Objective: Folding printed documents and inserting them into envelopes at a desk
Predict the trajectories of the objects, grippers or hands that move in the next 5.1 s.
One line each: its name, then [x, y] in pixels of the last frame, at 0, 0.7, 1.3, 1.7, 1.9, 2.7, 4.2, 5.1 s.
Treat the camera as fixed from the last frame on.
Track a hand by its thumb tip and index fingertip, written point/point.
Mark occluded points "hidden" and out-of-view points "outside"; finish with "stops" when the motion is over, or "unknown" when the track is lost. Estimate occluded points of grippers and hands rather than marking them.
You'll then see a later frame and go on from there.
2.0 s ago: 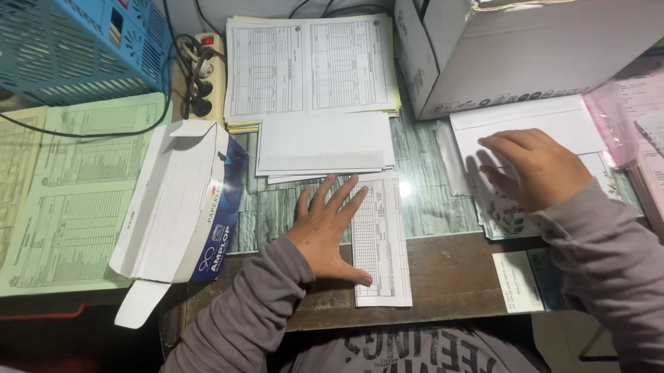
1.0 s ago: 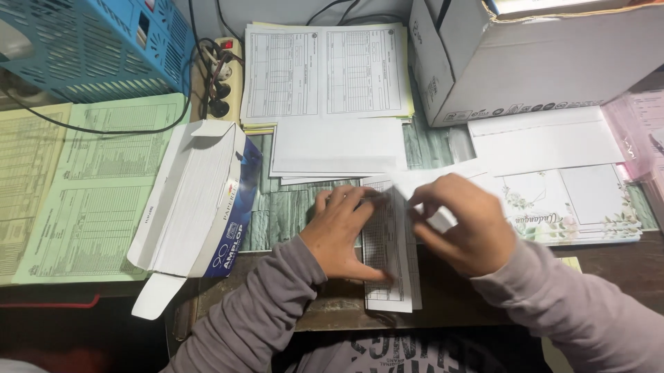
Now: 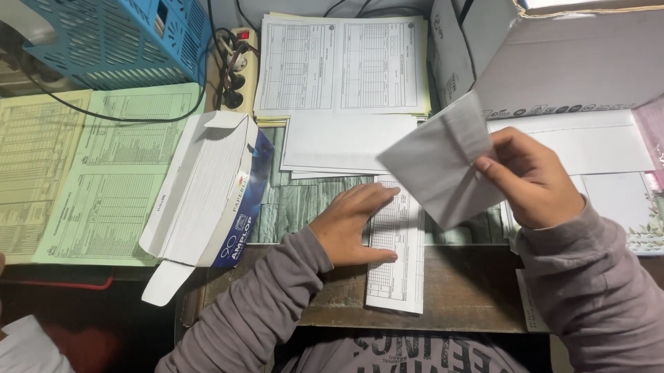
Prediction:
white envelope: [441, 161] [405, 183] [397, 200] [402, 197] [391, 199] [398, 178] [364, 169] [340, 165]
folded printed form: [396, 247] [395, 279] [394, 286] [394, 286] [394, 286] [394, 286] [455, 218] [455, 165]
left hand: [397, 258]/[400, 193] [379, 219]/[387, 205] [392, 218]/[392, 180] [387, 216]/[391, 188] [375, 207]/[379, 172] [384, 227]/[354, 145] [359, 196]/[333, 125] [344, 181]/[349, 144]
right hand: [479, 162]/[475, 155] [428, 207]/[433, 170] [400, 202]/[418, 179] [404, 194]/[412, 174] [412, 192]/[407, 162] [383, 204]/[403, 188] [439, 248]/[428, 169] [472, 175]/[470, 154]

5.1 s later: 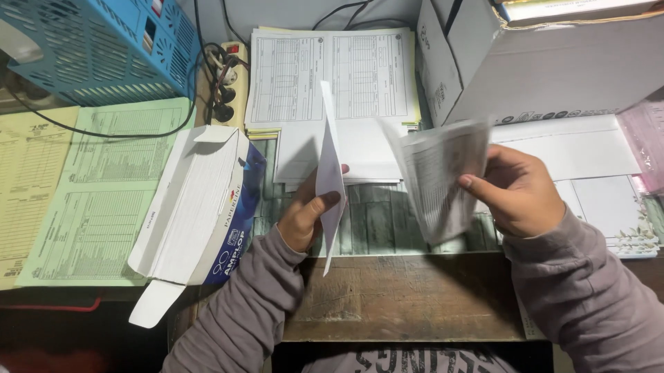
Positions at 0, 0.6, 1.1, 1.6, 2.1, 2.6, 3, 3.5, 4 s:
white envelope: [331, 178] [345, 188] [356, 208] [333, 178] [360, 186] [355, 179] [352, 182] [344, 178] [346, 173]
folded printed form: [443, 178] [397, 195] [394, 238] [469, 170] [441, 187] [435, 189] [408, 203] [409, 181] [398, 194]
left hand: [335, 193]/[339, 155] [351, 212]/[370, 174] [367, 237]/[372, 174] [354, 193]/[292, 147] [364, 205]/[315, 149] [370, 207]/[314, 148] [373, 204]/[313, 143] [366, 198]/[303, 143] [372, 204]/[296, 143]
right hand: [462, 184]/[460, 163] [433, 214]/[413, 200] [408, 223]/[411, 159] [486, 158]/[563, 105] [458, 172]/[529, 122] [459, 186]/[487, 176] [423, 202]/[415, 181] [405, 219]/[407, 175] [395, 229]/[395, 177]

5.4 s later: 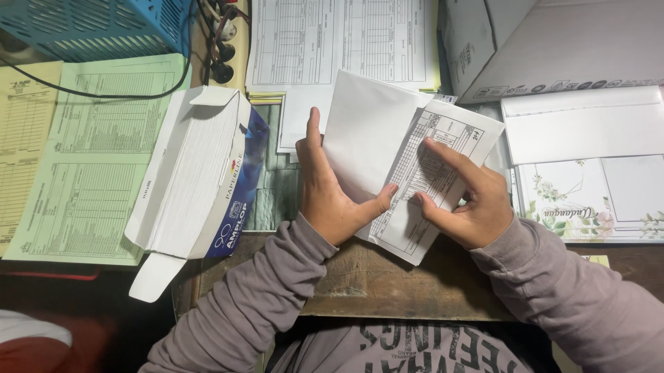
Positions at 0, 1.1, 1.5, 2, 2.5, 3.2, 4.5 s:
white envelope: [369, 140] [382, 156] [397, 168] [396, 167] [393, 166] [396, 153] [353, 126]
folded printed form: [434, 178] [428, 163] hidden hidden hidden hidden hidden
stack of white envelopes: [301, 116] [301, 116] [301, 116] [301, 116] [301, 116] [301, 116] [346, 135]
left hand: [393, 189]/[311, 108] [367, 165]/[354, 127] [379, 177]/[372, 138] [387, 183]/[379, 149] [371, 156]/[375, 153] [355, 158]/[343, 130] [329, 161]/[316, 109]
right hand: [417, 195]/[427, 139] [440, 173]/[457, 120] [429, 179]/[437, 143] [418, 188]/[417, 169] [458, 161]/[442, 162] [429, 191]/[418, 148] [382, 157]/[386, 111]

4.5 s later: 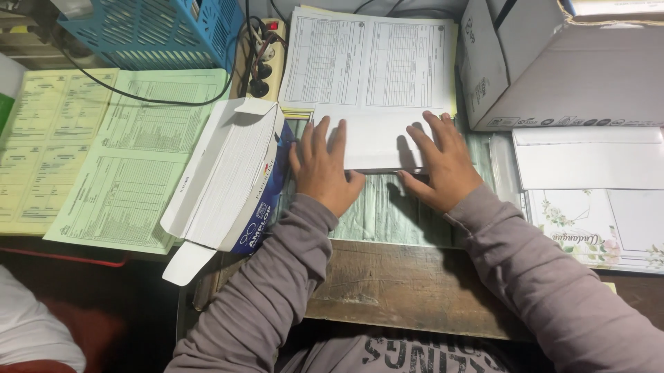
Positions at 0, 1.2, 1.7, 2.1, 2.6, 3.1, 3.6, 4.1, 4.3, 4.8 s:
white envelope: [377, 141] [378, 136] [377, 136] [379, 137] [384, 141] [387, 152] [389, 157] [384, 157] [384, 159] [389, 168]
stack of white envelopes: [377, 144] [377, 139] [376, 139] [381, 139] [387, 140] [388, 151] [391, 155] [388, 154] [387, 157] [392, 166]
left hand: [351, 171]/[345, 123] [387, 183]/[394, 126] [388, 182]/[390, 128] [369, 146]/[320, 109] [352, 139]/[307, 108] [353, 151]/[316, 122] [345, 144]/[305, 119] [384, 164]/[348, 112] [389, 169]/[354, 123] [392, 183]/[352, 148]
right hand: [402, 171]/[408, 130] [389, 173]/[400, 126] [388, 173]/[400, 129] [407, 157]/[418, 118] [432, 158]/[444, 110] [444, 161]/[458, 117] [454, 161]/[466, 122] [444, 162]/[431, 135] [428, 168]/[423, 141] [427, 165]/[443, 117]

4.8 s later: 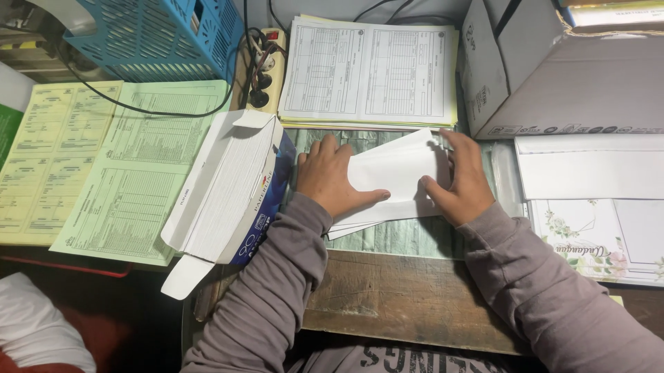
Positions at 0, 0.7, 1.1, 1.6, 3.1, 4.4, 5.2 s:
white envelope: [386, 181] [401, 161] [403, 160] [400, 155] hidden [394, 160] [374, 156]
stack of white envelopes: [386, 184] [401, 152] [403, 154] [400, 150] [402, 165] [394, 162] [374, 157]
left hand: [388, 198]/[350, 162] [341, 161]/[303, 114] [345, 159]/[341, 143] [342, 159]/[337, 143] [364, 170]/[366, 161] [339, 154]/[325, 139] [347, 149]/[307, 122]
right hand: [425, 179]/[441, 131] [449, 158]/[469, 138] [459, 166]/[473, 138] [458, 169]/[458, 145] [442, 166]/[448, 163] [435, 167]/[446, 142] [420, 189]/[427, 149]

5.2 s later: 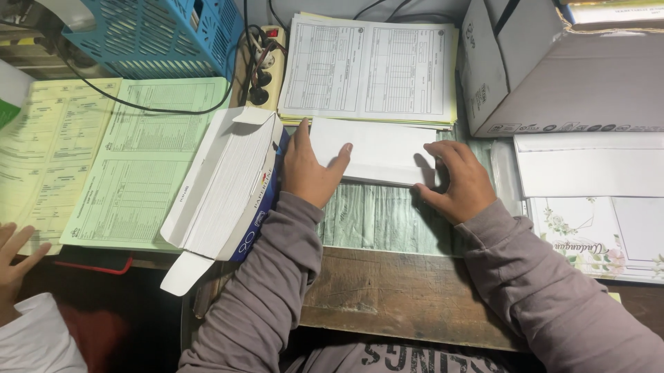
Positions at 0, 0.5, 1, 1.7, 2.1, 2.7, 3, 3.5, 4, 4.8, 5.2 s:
white printed form sheet: [364, 69] [364, 69] [364, 69] [360, 70] [364, 63] [357, 102] [386, 166] [445, 245] [411, 245] [416, 274] [417, 259]
left hand: [346, 146]/[306, 119] [363, 171]/[311, 123] [366, 180]/[318, 124] [366, 170]/[341, 127] [370, 170]/[347, 128] [358, 174]/[359, 125] [318, 207]/[338, 189] [292, 232]/[267, 196] [307, 201]/[285, 168] [386, 300]/[410, 269] [404, 299]/[400, 254]
right hand: [419, 186]/[426, 146] [413, 186]/[415, 154] [410, 184]/[414, 158] [438, 123]/[428, 111] [439, 105]/[435, 103] [429, 144]/[422, 142] [470, 234]/[465, 219] [613, 252]/[641, 213] [505, 258]/[557, 180] [485, 259]/[518, 202] [494, 255]/[506, 237]

